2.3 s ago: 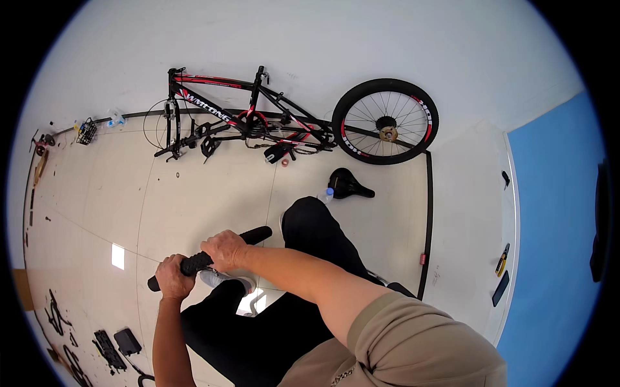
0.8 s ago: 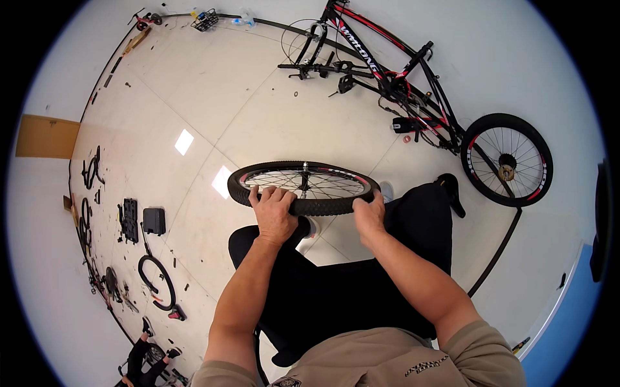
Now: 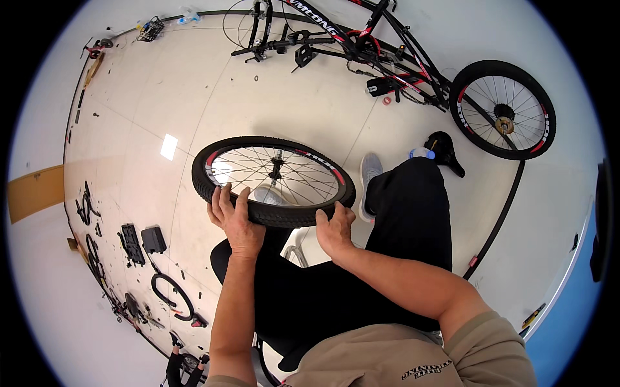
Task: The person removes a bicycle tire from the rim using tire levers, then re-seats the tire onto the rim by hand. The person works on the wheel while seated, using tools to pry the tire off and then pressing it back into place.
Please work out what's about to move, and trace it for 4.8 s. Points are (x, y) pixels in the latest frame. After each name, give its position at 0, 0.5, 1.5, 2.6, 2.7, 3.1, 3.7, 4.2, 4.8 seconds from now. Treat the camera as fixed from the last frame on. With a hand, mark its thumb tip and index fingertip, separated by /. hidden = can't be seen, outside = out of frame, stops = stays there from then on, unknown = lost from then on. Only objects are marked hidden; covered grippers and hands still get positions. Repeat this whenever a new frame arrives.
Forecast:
bicycle front wheel with black knobby tire: (275, 178) (271, 178) (272, 175) (315, 154) (321, 150) (333, 142) (256, 168) (276, 179) (280, 172)
left hand: (257, 210)/(248, 189) (255, 210)/(250, 197) (257, 207)/(248, 178) (260, 187)/(234, 179) (250, 188)/(254, 194) (272, 173)/(279, 170) (264, 185)/(240, 191) (239, 200)/(244, 200) (254, 198)/(255, 191)
right hand: (317, 213)/(337, 203) (318, 214)/(336, 204) (322, 201)/(342, 190) (332, 132)/(330, 142) (352, 122)/(342, 133) (374, 113)/(356, 122) (312, 174)/(310, 178) (343, 171)/(347, 170) (343, 177)/(351, 181)

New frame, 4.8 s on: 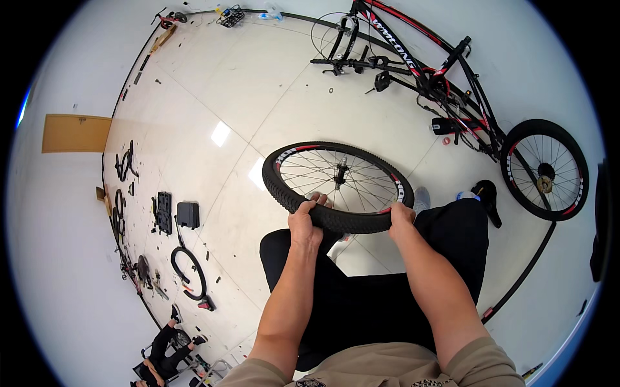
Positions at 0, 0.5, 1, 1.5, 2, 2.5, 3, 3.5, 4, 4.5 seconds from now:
bicycle front wheel with black knobby tire: (339, 184) (343, 179) (354, 167) (358, 171) (360, 161) (356, 157) (355, 151) (352, 140) (350, 160) (351, 165)
left hand: (313, 201)/(314, 195) (319, 198)/(319, 193) (333, 194)/(332, 182) (332, 190)/(332, 167) (327, 175)/(323, 163) (318, 158)/(324, 147) (316, 144)/(324, 130) (315, 128)/(322, 115) (336, 167)/(336, 155) (320, 175)/(326, 167)
right hand: (394, 203)/(399, 209) (349, 199)/(354, 189) (342, 213)/(345, 195) (367, 184)/(367, 175) (354, 166)/(354, 160) (350, 151)/(349, 147) (350, 138)/(348, 134) (347, 122)/(345, 118) (363, 168)/(363, 155) (360, 167)/(358, 163)

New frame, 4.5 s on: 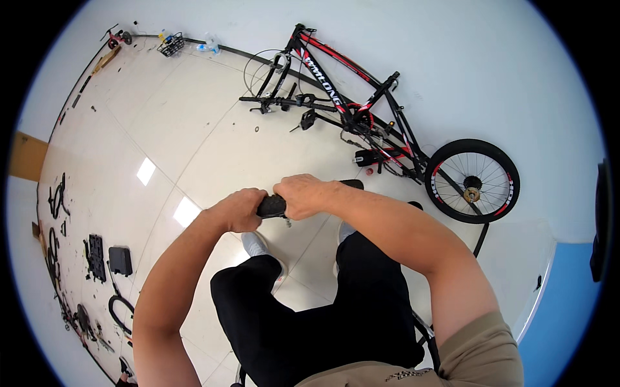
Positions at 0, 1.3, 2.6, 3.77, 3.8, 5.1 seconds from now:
bicycle front wheel with black knobby tire: (283, 205) (283, 192) (286, 219) (286, 215) (287, 215) (289, 194)
left hand: (253, 217)/(259, 209) (257, 194)/(263, 182) (274, 225)/(275, 218) (276, 223)/(277, 214) (276, 222)/(277, 213) (289, 186)/(283, 176)
right hand: (292, 206)/(289, 202) (289, 183)/(284, 176) (293, 220)/(290, 211) (294, 218)/(289, 207) (294, 217)/(289, 206) (298, 187)/(299, 174)

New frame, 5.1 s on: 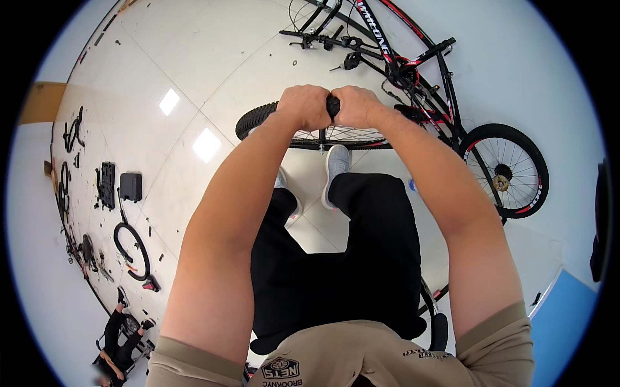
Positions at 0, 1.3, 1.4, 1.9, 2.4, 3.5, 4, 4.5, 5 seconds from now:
bicycle front wheel with black knobby tire: (323, 127) (323, 135) (320, 137) (312, 130) (312, 125) (313, 124) (315, 132) (320, 129) (331, 117)
left hand: (324, 118)/(319, 108) (320, 144)/(310, 133) (316, 151)/(310, 137) (292, 137)/(293, 123) (289, 123)/(293, 117) (292, 117)/(298, 109) (294, 125)/(299, 120) (305, 171)/(299, 151) (307, 136)/(293, 115)
right hand: (335, 121)/(337, 109) (335, 152)/(342, 135) (335, 154)/(339, 138) (318, 130)/(317, 119) (320, 116)/(314, 107) (323, 112)/(319, 107) (319, 126)/(320, 123) (317, 131)/(321, 125) (337, 109)/(352, 103)

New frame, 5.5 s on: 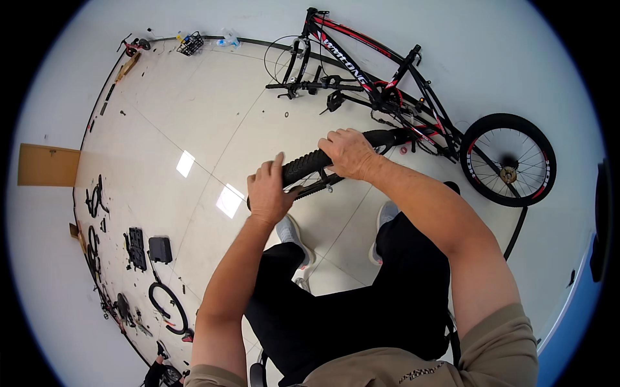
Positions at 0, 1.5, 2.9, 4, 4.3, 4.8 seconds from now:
bicycle front wheel with black knobby tire: (325, 170) (314, 161) (293, 181) (293, 179) (298, 177) (304, 175)
left hand: (294, 182)/(283, 157) (275, 159)/(270, 144) (240, 198)/(232, 176) (282, 173)/(265, 166) (287, 179)/(276, 155) (277, 176)/(259, 161)
right hand: (328, 167)/(326, 149) (303, 188)/(297, 188) (311, 169)/(313, 150) (305, 167)/(312, 154) (297, 173)/(301, 159) (310, 165)/(314, 149)

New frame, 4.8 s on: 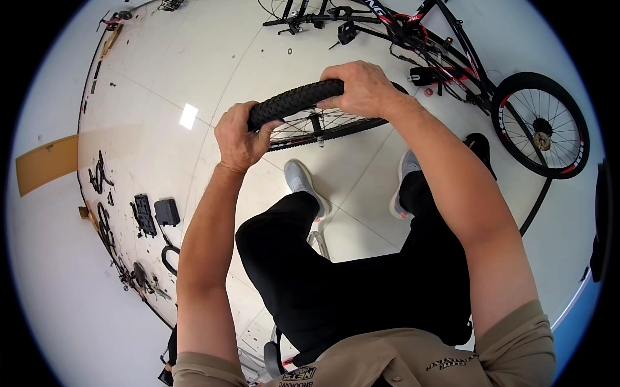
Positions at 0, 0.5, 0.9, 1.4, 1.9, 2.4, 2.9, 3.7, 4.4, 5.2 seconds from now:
bicycle front wheel with black knobby tire: (316, 118) (312, 115) (314, 112) (320, 106) (327, 106) (324, 108) (330, 105) (344, 101) (345, 99) (347, 104)
left hand: (283, 121)/(258, 105) (287, 113)/(263, 104) (289, 102)/(270, 101) (274, 114)/(252, 87) (286, 105)/(266, 90) (284, 105)/(271, 93) (295, 107)/(284, 81) (293, 108)/(266, 87) (292, 111)/(279, 89) (297, 110)/(286, 83)
right hand: (324, 105)/(327, 85) (301, 106)/(307, 81) (306, 97)/(315, 79) (328, 90)/(337, 71) (308, 93)/(309, 69) (312, 88)/(314, 70) (328, 83)/(327, 61) (323, 81)/(326, 55) (328, 78)/(336, 51) (330, 83)/(331, 51)

